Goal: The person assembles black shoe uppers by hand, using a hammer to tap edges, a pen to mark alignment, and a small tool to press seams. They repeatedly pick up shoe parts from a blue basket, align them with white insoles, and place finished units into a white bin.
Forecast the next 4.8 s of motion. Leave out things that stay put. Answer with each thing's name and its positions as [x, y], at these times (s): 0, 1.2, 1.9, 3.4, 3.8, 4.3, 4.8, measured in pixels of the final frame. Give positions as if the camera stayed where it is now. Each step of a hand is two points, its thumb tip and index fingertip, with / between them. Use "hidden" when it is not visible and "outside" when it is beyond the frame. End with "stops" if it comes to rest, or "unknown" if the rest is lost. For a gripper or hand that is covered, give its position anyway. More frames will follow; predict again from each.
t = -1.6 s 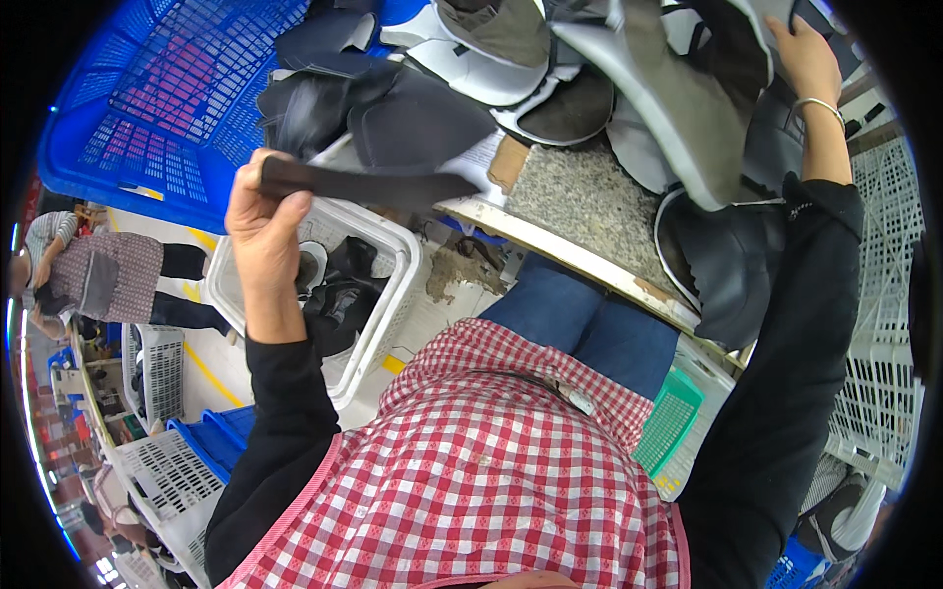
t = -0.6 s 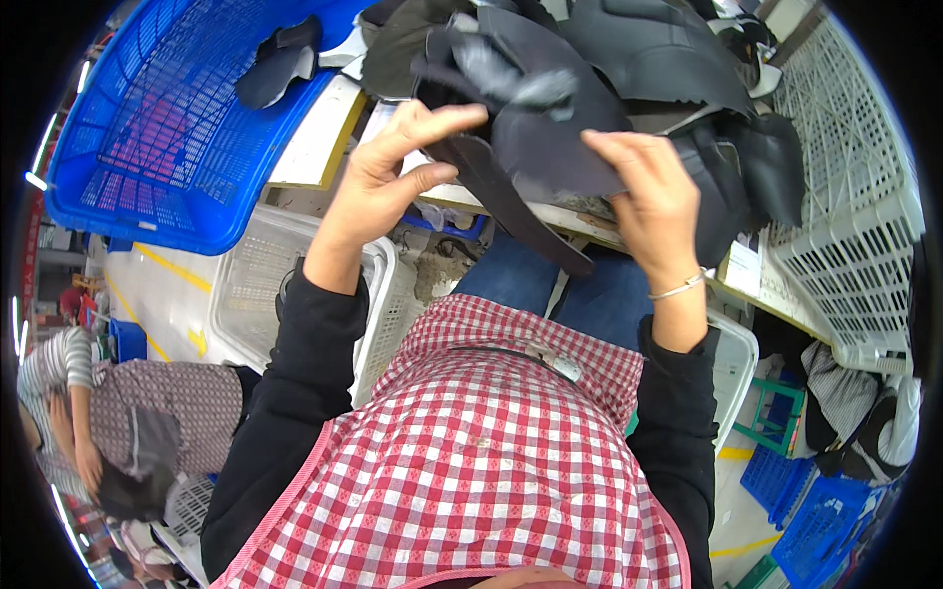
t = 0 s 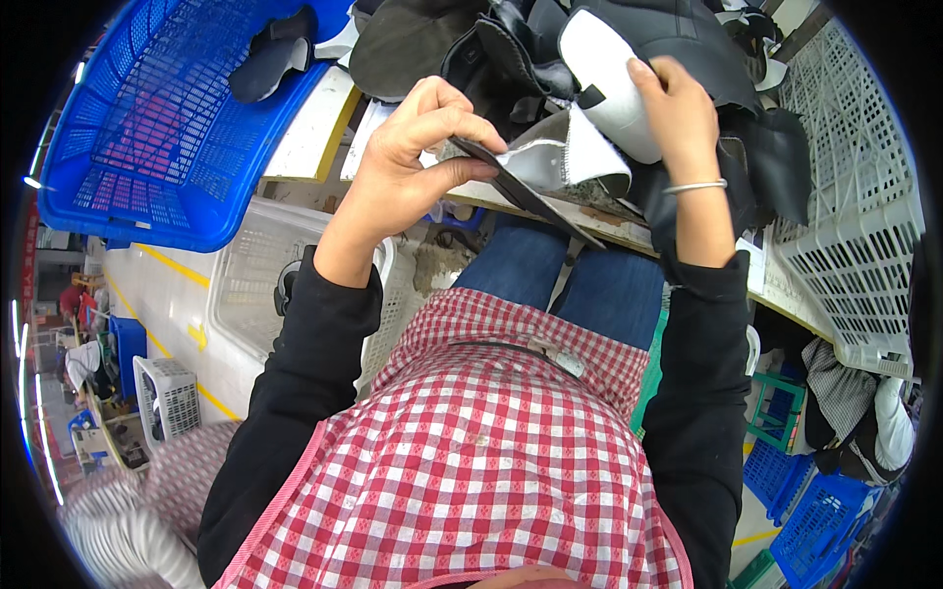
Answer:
black shoe upper with olive and white lining: [560, 103] [503, 163] [493, 164] [573, 101] [541, 302] [571, 298] [555, 290]
curved black panel with grey backing: [528, 194] [471, 254] [480, 250] [519, 207] [519, 368] [526, 374] [508, 359]
left hand: [476, 179]/[492, 153] [444, 248]/[446, 223] [449, 243]/[450, 222] [498, 186]/[506, 165] [493, 270]/[503, 286] [540, 341]/[539, 309] [510, 299]/[540, 267]
right hand: [637, 61]/[643, 56] [519, 221]/[504, 206] [541, 244]/[515, 219] [582, 142]/[578, 139] [579, 359]/[590, 361] [570, 361]/[579, 364] [552, 347]/[560, 350]

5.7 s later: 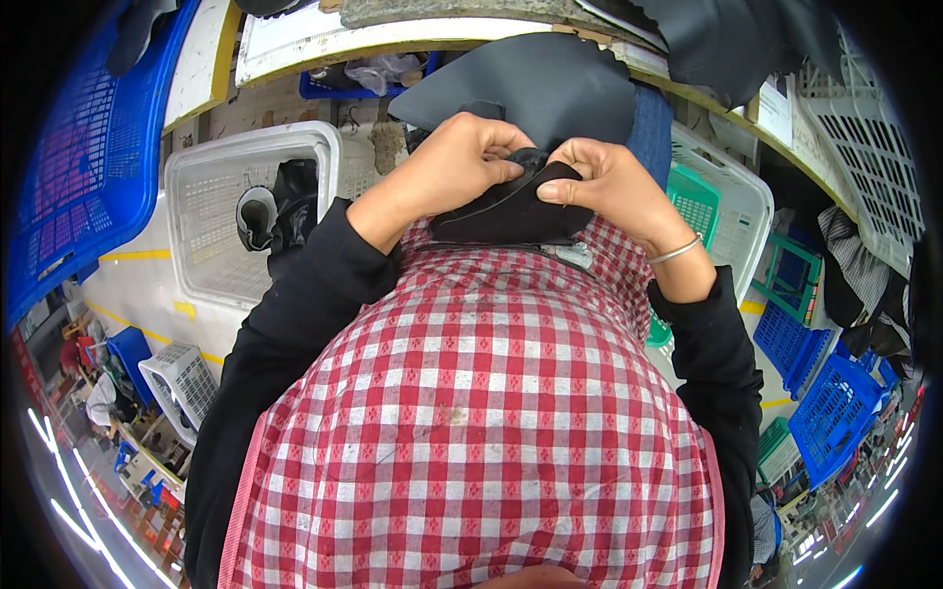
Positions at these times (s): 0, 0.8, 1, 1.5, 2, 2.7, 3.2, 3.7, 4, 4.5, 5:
black shoe upper with olive and white lining: [523, 125] [529, 121] [530, 120] [528, 125] [514, 136] [571, 229] [556, 218] [542, 212] [543, 213] [533, 206] [528, 202]
curved black panel with grey backing: [508, 218] [506, 215] [506, 214] [503, 215] [481, 192] [532, 188] [514, 188] [505, 184] [507, 176] [497, 173] [494, 180]
left hand: [520, 170]/[530, 161] [517, 172]/[529, 158] [514, 170]/[529, 157] [524, 170]/[525, 167] [479, 145]/[475, 123] [546, 162]/[559, 144] [559, 182]/[568, 170] [566, 176]/[568, 170] [545, 144]/[547, 143] [523, 147]/[538, 136] [524, 153]/[538, 142]
right hand: [537, 191]/[542, 172] [540, 175]/[557, 181] [538, 176]/[555, 182] [535, 184]/[554, 174] [479, 151]/[493, 114] [588, 220]/[607, 221] [578, 213]/[590, 198] [567, 196]/[571, 185] [567, 200]/[571, 185] [547, 195]/[545, 183] [537, 198]/[539, 183]

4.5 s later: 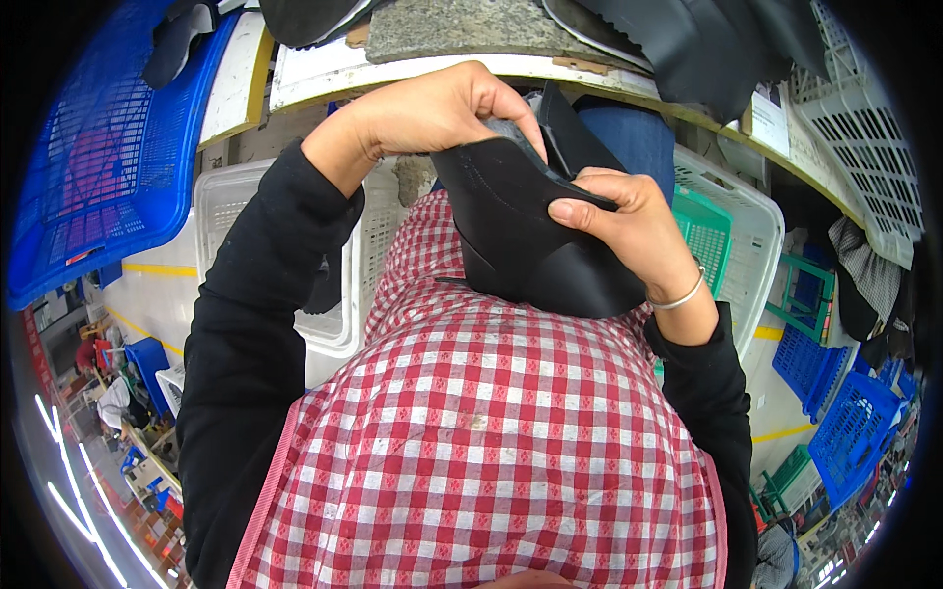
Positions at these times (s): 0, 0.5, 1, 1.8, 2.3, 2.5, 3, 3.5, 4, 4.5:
black shoe upper with olive and white lining: [538, 224] [532, 219] [532, 227] [517, 236] [525, 234] [533, 231] [527, 230] [534, 235] [503, 212] [441, 253]
curved black panel with grey backing: [504, 194] [501, 200] [502, 198] [492, 216] [497, 215] [507, 217] [509, 218] [511, 224] [470, 161] [496, 184]
left hand: [525, 168]/[540, 159] [525, 173]/[539, 164] [505, 201]/[506, 146] [498, 197]/[482, 177] [524, 187]/[509, 171] [526, 194]/[515, 170] [518, 203]/[489, 181] [526, 196]/[503, 181] [376, 56]/[402, 64] [421, 65]/[457, 77]
right hand: [550, 214]/[549, 204] [540, 216]/[543, 203] [528, 206]/[548, 177] [519, 219]/[547, 196] [521, 213]/[549, 198] [526, 203]/[534, 205] [548, 191]/[566, 182] [543, 172]/[552, 180] [590, 210]/[596, 209] [557, 188]/[550, 151]

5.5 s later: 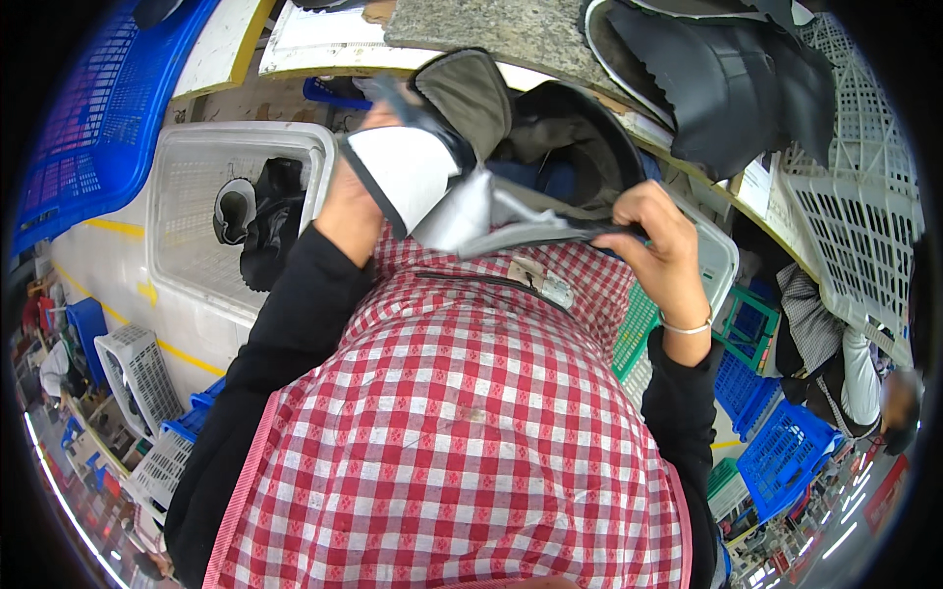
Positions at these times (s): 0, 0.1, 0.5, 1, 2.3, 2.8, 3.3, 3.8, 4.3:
black shoe upper with olive and white lining: [501, 162] [510, 164] [521, 167] [561, 142] [521, 172] [523, 180] [514, 189] [538, 179] [545, 201]
curved black panel with grey backing: [538, 236] [534, 238] [535, 240] [581, 221] [561, 288] [545, 284] [533, 301] [575, 244] [566, 197]
left hand: [436, 135]/[449, 120] [398, 143]/[413, 129] [362, 162]/[348, 162] [477, 185]/[483, 116] [560, 256]/[576, 238] [509, 256]/[533, 236] [474, 265]/[488, 249] [538, 231]/[552, 227] [536, 193]/[534, 176]
right hand: [594, 242]/[624, 217] [600, 247]/[622, 223] [614, 229]/[584, 210] [640, 208]/[621, 192] [599, 255]/[607, 241] [587, 282]/[577, 258] [580, 300]/[581, 271] [598, 260]/[591, 233] [592, 231]/[591, 205]

